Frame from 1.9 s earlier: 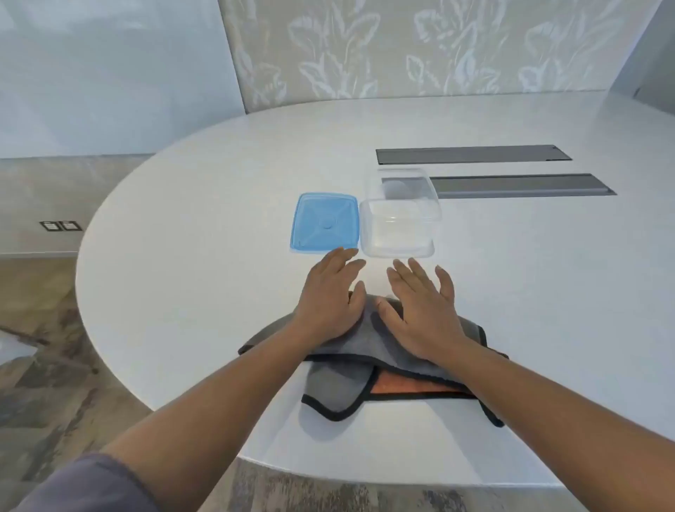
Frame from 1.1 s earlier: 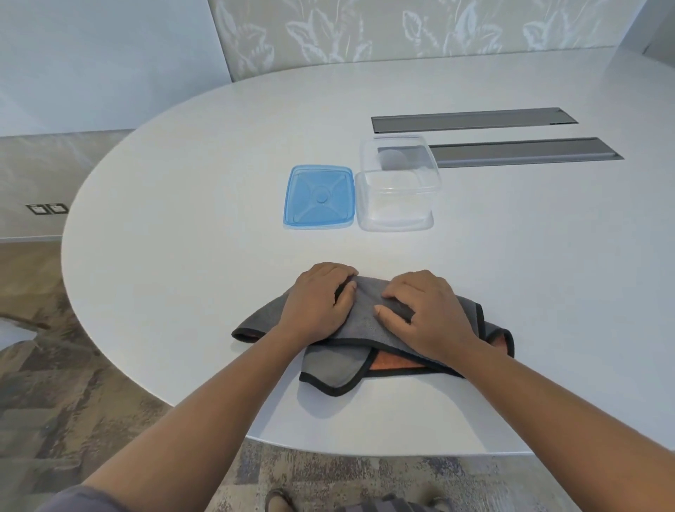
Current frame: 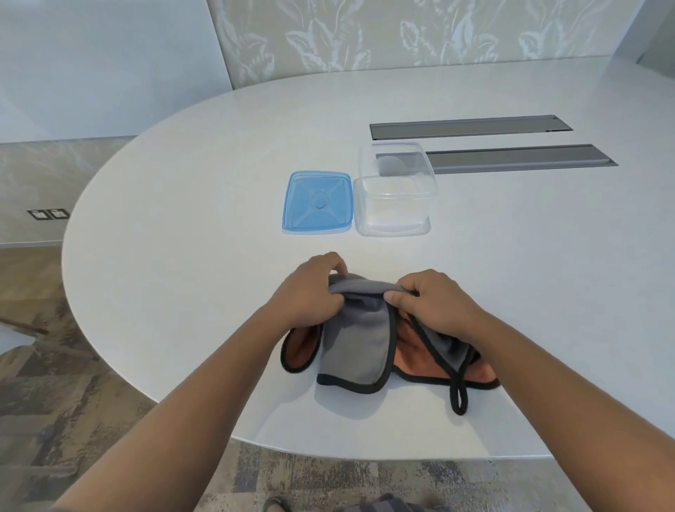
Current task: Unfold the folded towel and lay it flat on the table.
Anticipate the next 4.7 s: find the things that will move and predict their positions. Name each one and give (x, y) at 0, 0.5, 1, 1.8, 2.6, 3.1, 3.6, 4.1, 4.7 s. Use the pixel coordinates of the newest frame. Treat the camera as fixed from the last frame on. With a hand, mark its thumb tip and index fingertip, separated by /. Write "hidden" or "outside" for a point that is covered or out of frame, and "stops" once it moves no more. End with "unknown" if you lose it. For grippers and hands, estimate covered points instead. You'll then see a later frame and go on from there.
grey and orange towel: (382, 333) (389, 331) (397, 333) (384, 341) (375, 319) (387, 322) (389, 338) stops
left hand: (334, 296)/(346, 276) (343, 280)/(315, 266) (306, 257)/(300, 243) (360, 303)/(355, 261) (275, 301)/(275, 287) (397, 343)/(385, 291) (395, 405)/(386, 299) (377, 285)/(361, 244) (378, 300)/(343, 260)
right hand: (387, 294)/(416, 308) (415, 298)/(404, 297) (415, 270)/(410, 275) (374, 310)/(379, 305) (413, 352)/(395, 287) (408, 352)/(399, 292) (407, 346)/(410, 301) (411, 283)/(418, 293) (402, 289)/(419, 250)

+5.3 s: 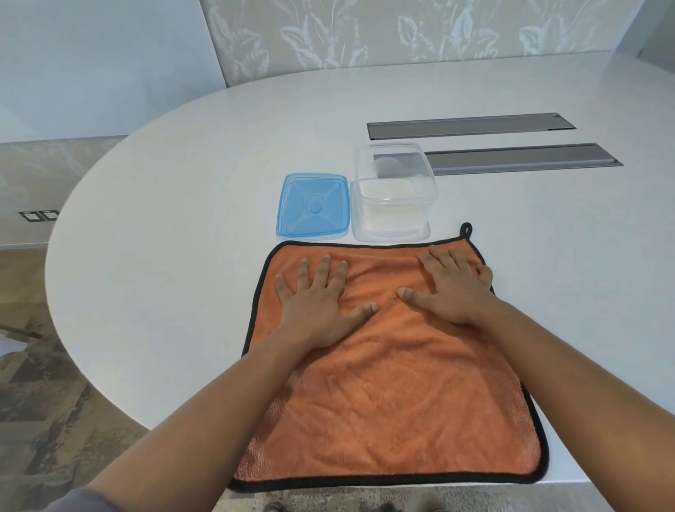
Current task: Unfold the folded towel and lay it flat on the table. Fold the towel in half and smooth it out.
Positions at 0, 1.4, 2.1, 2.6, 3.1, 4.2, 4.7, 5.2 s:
grey and orange towel: (388, 354) (384, 356) (380, 356) (378, 353) (379, 352) (375, 317) (374, 297) (377, 316)
left hand: (376, 303)/(344, 259) (380, 335)/(363, 277) (375, 360)/(356, 280) (322, 271)/(306, 265) (279, 248)/(278, 237) (269, 239)/(277, 236) (258, 247)/(267, 249) (256, 280)/(261, 289)
right hand: (400, 288)/(419, 251) (391, 301)/(406, 261) (387, 332)/(402, 275) (433, 268)/(437, 267) (463, 247)/(460, 241) (472, 224)/(462, 216) (470, 223)/(476, 228) (477, 283)/(488, 280)

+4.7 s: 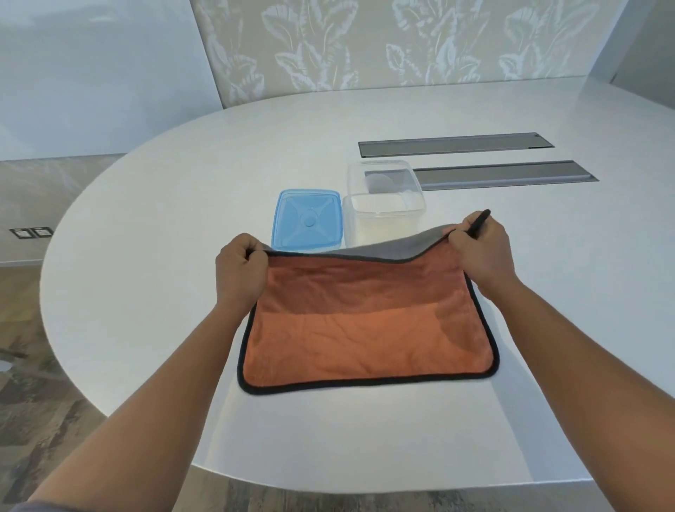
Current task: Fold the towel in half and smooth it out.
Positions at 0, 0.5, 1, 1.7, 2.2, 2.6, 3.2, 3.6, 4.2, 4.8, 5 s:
grey and orange towel: (367, 306) (369, 325) (369, 330) (371, 332) (376, 329) (376, 327) (370, 326) (369, 325) stops
left hand: (254, 259)/(263, 261) (252, 290)/(256, 299) (252, 320)/(254, 324) (293, 351)/(278, 358) (369, 342)/(361, 345) (286, 284)/(265, 269) (261, 270)/(255, 278) (257, 277)/(255, 283) (257, 275)/(254, 282) (253, 286)/(252, 275) (258, 289)/(255, 274)
right hand: (456, 234)/(462, 239) (464, 291)/(474, 288) (483, 323)/(488, 311) (452, 315)/(497, 329) (468, 314)/(478, 337) (468, 282)/(482, 265) (458, 273)/(459, 267) (472, 282)/(465, 264) (465, 291)/(465, 267) (469, 291)/(458, 265) (470, 292)/(458, 265)

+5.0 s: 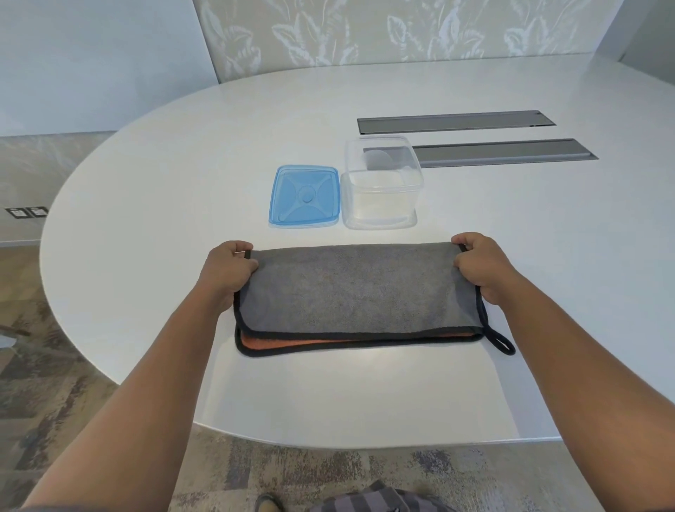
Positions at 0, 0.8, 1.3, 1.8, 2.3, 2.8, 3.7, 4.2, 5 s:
left hand: (256, 262)/(253, 247) (252, 303)/(268, 286) (258, 329)/(258, 277) (344, 342)/(350, 336) (349, 336)/(348, 341) (350, 345)/(348, 344) (342, 345)/(346, 338) (361, 351)/(354, 336) (258, 261)/(242, 256)
right hand: (465, 266)/(454, 240) (464, 263)/(455, 241) (465, 263)/(456, 241) (465, 262)/(455, 240) (465, 264)/(455, 242) (448, 263)/(459, 233) (459, 308)/(454, 249) (399, 276)/(405, 256) (363, 289)/(368, 269)

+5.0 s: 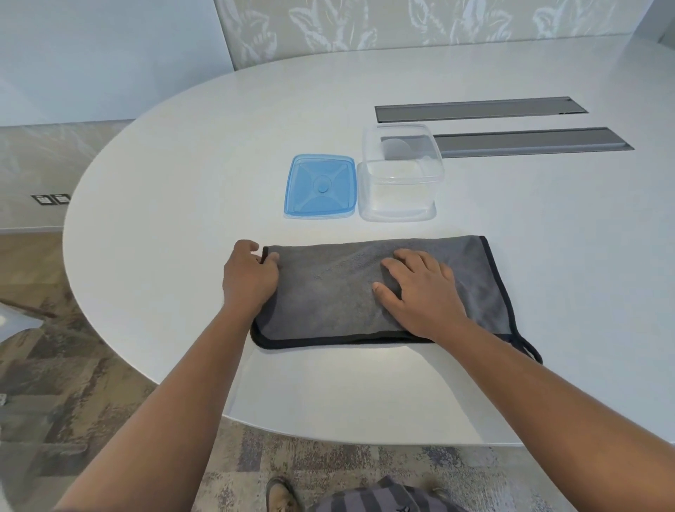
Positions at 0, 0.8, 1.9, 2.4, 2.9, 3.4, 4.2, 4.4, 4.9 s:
left hand: (273, 252)/(257, 247) (268, 263)/(256, 240) (324, 278)/(313, 250) (358, 288)/(347, 247) (364, 278)/(347, 250) (379, 285)/(352, 242) (351, 271)/(321, 237) (332, 262)/(309, 241) (280, 254)/(262, 255)
right hand: (379, 282)/(384, 263) (378, 283)/(385, 262) (378, 281)/(385, 260) (369, 286)/(377, 250) (371, 285)/(384, 251) (401, 262)/(423, 236) (428, 263)/(449, 238) (433, 263)/(448, 249) (372, 256)/(377, 233)

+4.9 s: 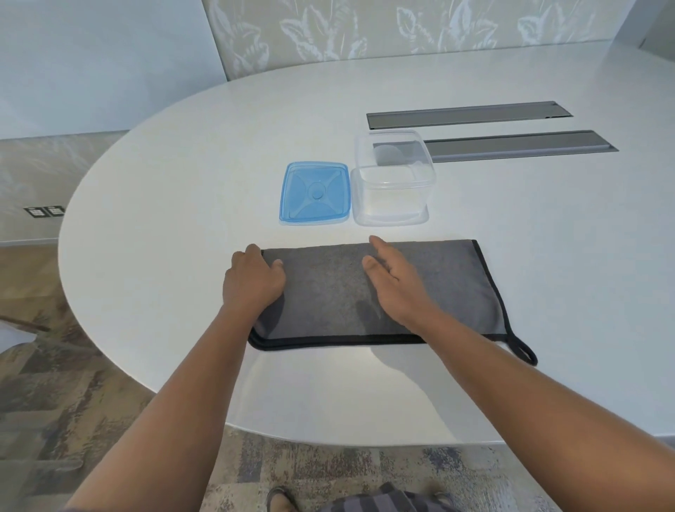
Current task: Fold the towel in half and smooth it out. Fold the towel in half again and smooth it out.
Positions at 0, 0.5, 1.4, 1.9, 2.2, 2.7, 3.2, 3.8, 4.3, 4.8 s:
grey and orange towel: (374, 293) (374, 292) (432, 278) (427, 283) (393, 273) (392, 278) (392, 279) (389, 283) (387, 282) (385, 287)
left hand: (276, 260)/(259, 262) (277, 261)/(273, 268) (408, 330)/(403, 269) (372, 314)/(396, 278) (343, 304)/(362, 267) (343, 302)/(359, 270) (337, 309)/(357, 270) (332, 323)/(373, 279) (340, 232)/(343, 218) (342, 236)/(338, 245)
right hand: (366, 260)/(372, 238) (368, 264)/(368, 239) (449, 250)/(435, 240) (455, 254)/(445, 247) (419, 241)/(410, 237) (432, 242)/(428, 248) (434, 265)/(442, 217) (431, 256)/(434, 230) (424, 254)/(424, 234) (429, 266)/(404, 253)

